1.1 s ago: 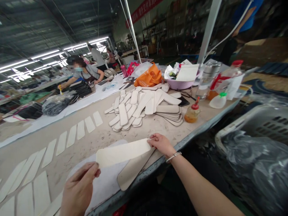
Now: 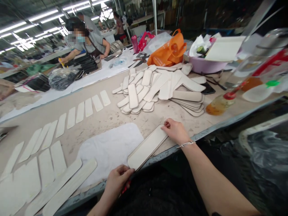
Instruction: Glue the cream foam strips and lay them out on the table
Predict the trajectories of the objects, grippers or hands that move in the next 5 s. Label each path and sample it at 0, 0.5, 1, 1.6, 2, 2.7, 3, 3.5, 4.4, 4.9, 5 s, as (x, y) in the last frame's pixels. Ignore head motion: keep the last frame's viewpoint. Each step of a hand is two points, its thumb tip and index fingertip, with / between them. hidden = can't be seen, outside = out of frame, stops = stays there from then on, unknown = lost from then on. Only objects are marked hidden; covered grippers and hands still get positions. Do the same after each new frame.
beige rounded backing panel: (149, 149) (148, 149) (147, 148) (144, 148) (141, 143) (141, 142) (143, 142) (143, 141) (146, 141) (148, 143) (149, 143)
left hand: (135, 166)/(131, 175) (127, 173)/(132, 168) (128, 175)/(135, 168) (131, 173)/(135, 167) (127, 163)/(130, 156) (126, 162)/(130, 158) stops
right hand: (163, 127)/(165, 126) (163, 127)/(164, 126) (164, 127)/(164, 126) (164, 127)/(164, 126) (164, 128)/(166, 127) (165, 128)/(166, 126) (166, 127)/(165, 125) (166, 126)/(164, 126) (166, 126)/(166, 124) (142, 147)/(144, 130) (134, 162)/(135, 140)

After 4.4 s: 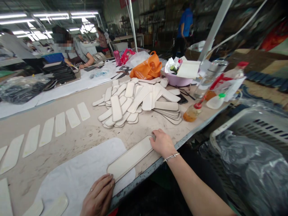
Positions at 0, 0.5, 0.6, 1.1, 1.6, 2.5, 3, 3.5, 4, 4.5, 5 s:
cream foam strip: (131, 158) (129, 157) (130, 157) (135, 154) (139, 153) (139, 153) (136, 155) (130, 154) (138, 152) (137, 144) (135, 148)
beige rounded backing panel: (131, 159) (130, 159) (130, 158) (135, 155) (139, 155) (139, 154) (136, 156) (130, 156) (139, 153) (138, 144) (135, 149)
left hand: (110, 189)/(116, 181) (109, 189)/(116, 182) (110, 189)/(116, 182) (111, 190)/(116, 182) (110, 190)/(116, 181) (111, 190)/(116, 181) (111, 189)/(116, 180) (111, 189)/(115, 181) (107, 192)/(112, 182) (97, 167)/(102, 157) (107, 164)/(111, 163)
right hand: (152, 137)/(151, 135) (127, 166)/(129, 145) (119, 188)/(119, 159) (143, 154)/(146, 138) (128, 178)/(126, 156) (125, 184)/(122, 161) (149, 155)/(155, 139) (141, 160)/(144, 143) (152, 144)/(151, 138) (159, 140)/(154, 137) (161, 134)/(156, 138)

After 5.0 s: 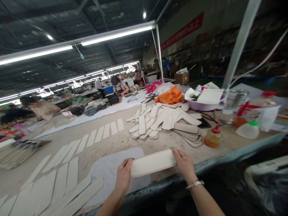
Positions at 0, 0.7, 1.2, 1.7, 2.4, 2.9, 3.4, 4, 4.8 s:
cream foam strip: (153, 163) (138, 120) (140, 122) stops
beige rounded backing panel: (153, 164) (138, 121) (140, 123) stops
beige rounded backing panel: (186, 128) (186, 128) (188, 126) (188, 130) (161, 160) (162, 162) (157, 167) (153, 165) (155, 167)
cream foam strip: (120, 124) (120, 124) (120, 124) (120, 124) (120, 124) (120, 124) (121, 123) (126, 142) (154, 163)
left hand: (133, 158)/(134, 161) (131, 121)/(131, 121) (188, 130)/(187, 126) (192, 135)/(193, 136) (129, 152)/(134, 150) (123, 130)/(121, 129) (123, 129)/(123, 130) (112, 145)/(111, 145) (136, 167)/(133, 171)
right hand: (174, 148)/(172, 153) (169, 149)/(167, 147) (157, 167)/(154, 165) unknown

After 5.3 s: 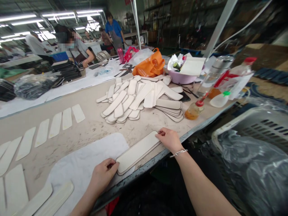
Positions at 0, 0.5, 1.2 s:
left hand: (118, 163)/(116, 168) (116, 166)/(114, 166) (115, 176)/(121, 171)

